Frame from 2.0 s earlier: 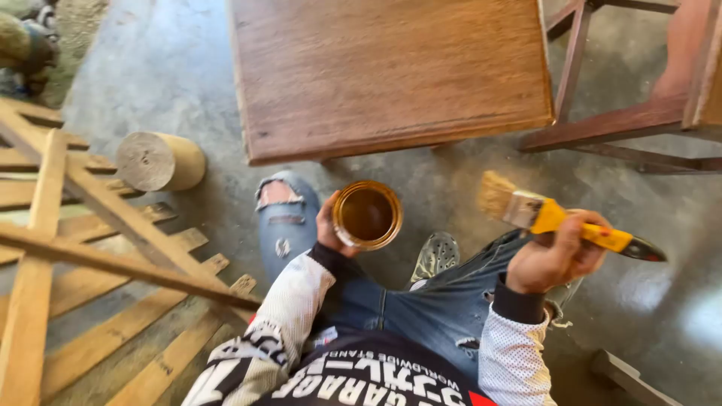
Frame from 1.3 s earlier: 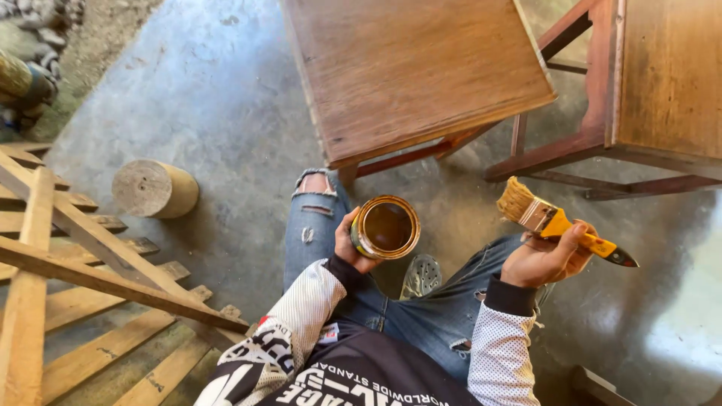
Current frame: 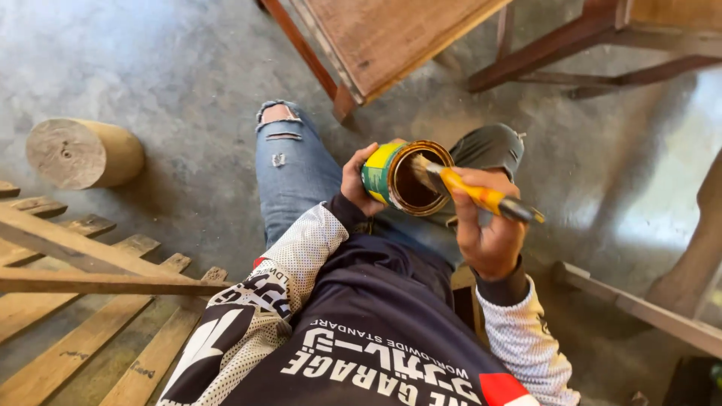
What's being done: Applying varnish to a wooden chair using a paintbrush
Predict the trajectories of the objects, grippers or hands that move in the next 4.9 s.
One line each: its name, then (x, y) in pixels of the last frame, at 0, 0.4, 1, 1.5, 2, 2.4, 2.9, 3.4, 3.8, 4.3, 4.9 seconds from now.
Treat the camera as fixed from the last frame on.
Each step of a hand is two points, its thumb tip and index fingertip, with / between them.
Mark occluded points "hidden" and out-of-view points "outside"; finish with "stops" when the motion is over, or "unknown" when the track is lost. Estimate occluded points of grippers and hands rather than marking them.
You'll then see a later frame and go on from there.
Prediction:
yellow and green varnish can: (408, 177) (409, 183) (410, 183) (391, 182) (341, 178) (317, 172) (300, 166) (290, 164) (300, 158) (300, 158) (278, 166)
yellow-handled paintbrush: (474, 191) (449, 174) (442, 174) (481, 212) (519, 135) (603, 68) (578, 38) (533, 77) outside (611, 29) (479, 108)
left hand: (379, 134)/(401, 143) (378, 146)/(407, 142) (378, 149)/(406, 144) (358, 154)/(387, 155) (316, 164)/(352, 159) (290, 162)/(335, 151) (283, 153)/(319, 138) (275, 146)/(305, 137) (285, 146)/(314, 131) (291, 144)/(328, 136) (262, 152)/(295, 139)
right hand: (452, 185)/(462, 178) (434, 171)/(443, 172) (429, 169)/(437, 170) (469, 213)/(472, 208) (503, 132)/(534, 136) (579, 58)/(612, 61) (550, 35)/(584, 25) (499, 68)/(519, 57) outside (587, 19)/(613, 10) (456, 96)/(471, 92)

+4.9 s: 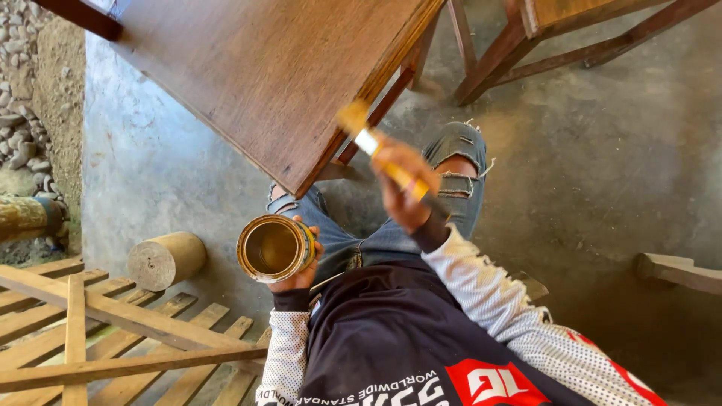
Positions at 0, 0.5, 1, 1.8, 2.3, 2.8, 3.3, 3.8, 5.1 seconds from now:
yellow and green varnish can: (275, 248) (269, 249) (264, 251) (272, 248) (270, 250) (274, 251) (267, 259) (264, 254) (303, 233)
yellow-handled paintbrush: (391, 166) (519, 37) (504, 53) (404, 199) (374, 240) (355, 245) (495, 54) (395, 213) (336, 211)
left hand: (260, 242)/(283, 221) (257, 249)/(287, 221) (254, 249)/(277, 222) (245, 255)/(278, 227) (246, 256)/(276, 230) (250, 257)/(280, 230) (245, 266)/(272, 236) (243, 264)/(267, 227) (274, 230)/(288, 205)
right hand: (366, 163)/(375, 157) (491, 20)/(513, 13) (477, 38)/(503, 28) (380, 193)/(406, 194) (348, 240)/(368, 236) (359, 270)/(352, 245) (474, 49)/(505, 38) (385, 223)/(383, 215) (320, 234)/(313, 213)

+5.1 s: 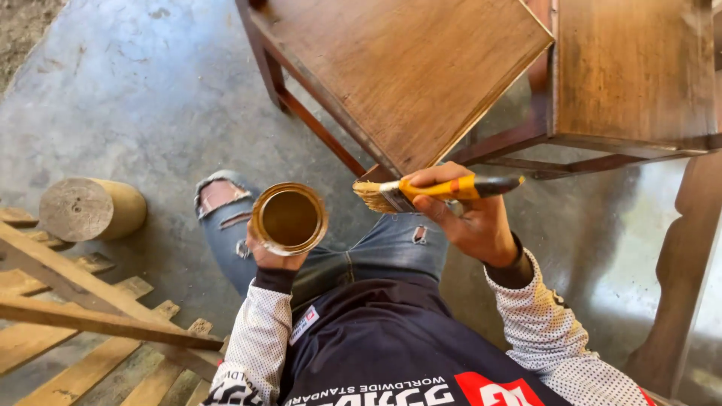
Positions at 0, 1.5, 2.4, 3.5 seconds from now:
yellow and green varnish can: (289, 219) (324, 218) (330, 212) (329, 212)
yellow-handled paintbrush: (438, 189) (317, 200) (315, 200) (428, 180)
left hand: (262, 203)/(288, 186) (278, 199)/(302, 183) (287, 195)/(313, 180) (290, 205)/(314, 190)
right hand: (410, 203)/(412, 184) (309, 207)/(313, 198) (307, 203)/(303, 195) (442, 182)/(441, 170)

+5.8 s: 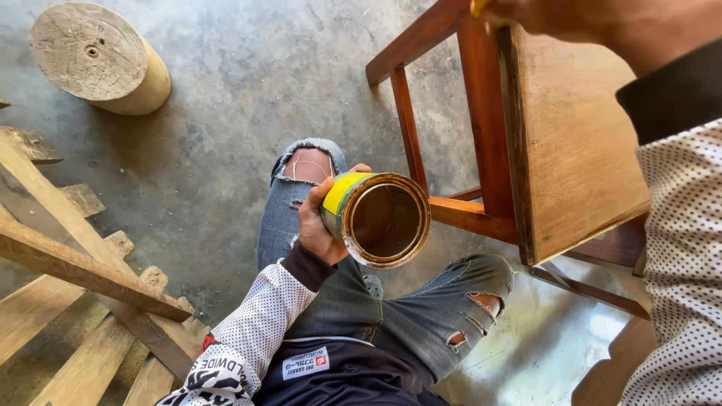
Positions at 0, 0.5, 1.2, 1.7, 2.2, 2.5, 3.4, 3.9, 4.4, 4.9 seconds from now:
yellow and green varnish can: (377, 218) (376, 217) (373, 223) (375, 224) (373, 223) (374, 227) (365, 219) (363, 225) (358, 214) (347, 200)
yellow-handled paintbrush: hidden (498, 173) (530, 152) (598, 87) (578, 47) (541, 189) (490, 320) (507, 279) (565, 233) (601, 354)
left hand: (327, 182)/(363, 170) (328, 183)/(360, 167) (326, 186)/(359, 170) (329, 188)/(361, 172) (327, 188)/(360, 172) (325, 191)/(358, 174) (321, 184)/(355, 168) (327, 186)/(362, 173) (324, 181)/(361, 170) (311, 174)/(338, 164)

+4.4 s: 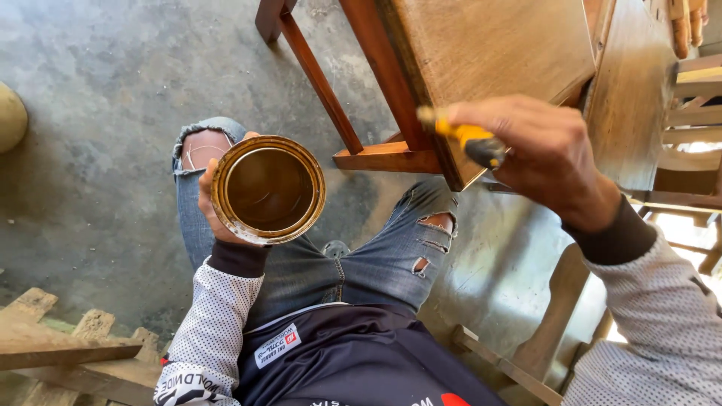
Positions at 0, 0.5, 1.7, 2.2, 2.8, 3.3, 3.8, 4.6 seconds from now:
yellow and green varnish can: (267, 189) (256, 178) (269, 184) (277, 188) (259, 183) (283, 209) (340, 245) (344, 258)
yellow-handled paintbrush: (460, 132) (533, 238) (481, 161) (470, 111) (400, 239) (486, 293) (476, 325) (421, 284)
left hand: (213, 169)/(251, 142) (204, 166)/(229, 144) (210, 164)/(246, 140) (215, 168)/(252, 139) (201, 151)/(246, 129) (251, 167)/(289, 171) (312, 204)/(342, 201) (321, 217)/(348, 212)
right hand: (461, 143)/(449, 128) (501, 246)/(525, 224) (455, 160)/(471, 143) (444, 125)/(459, 100) (410, 216)/(391, 220) (474, 296)/(477, 283) (473, 327)/(476, 315) (413, 280)/(419, 276)

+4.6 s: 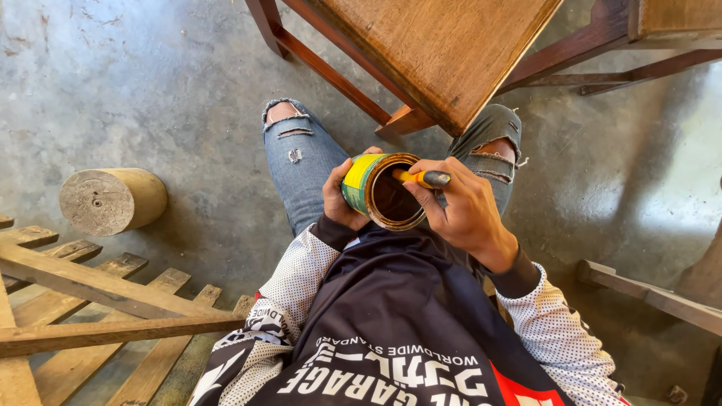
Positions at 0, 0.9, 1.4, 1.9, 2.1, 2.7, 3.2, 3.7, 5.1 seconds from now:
yellow and green varnish can: (387, 191) (347, 170) (319, 172) (278, 155) (266, 161) (263, 144) (265, 145) (263, 161) (263, 177)
yellow-handled paintbrush: (419, 178) (451, 134) outside outside outside outside (469, 55) outside outside
left hand: (347, 159)/(376, 148) (319, 165)/(357, 153) (291, 175)/(325, 144) (253, 150)/(279, 115) (244, 158)/(268, 127) (242, 144)/(268, 113) (246, 147)/(271, 116) (240, 163)/(266, 128) (237, 183)/(259, 151)
right hand: (407, 177)/(412, 171) (475, 126)/(460, 129) outside outside outside outside (465, 63)/(476, 31) outside outside

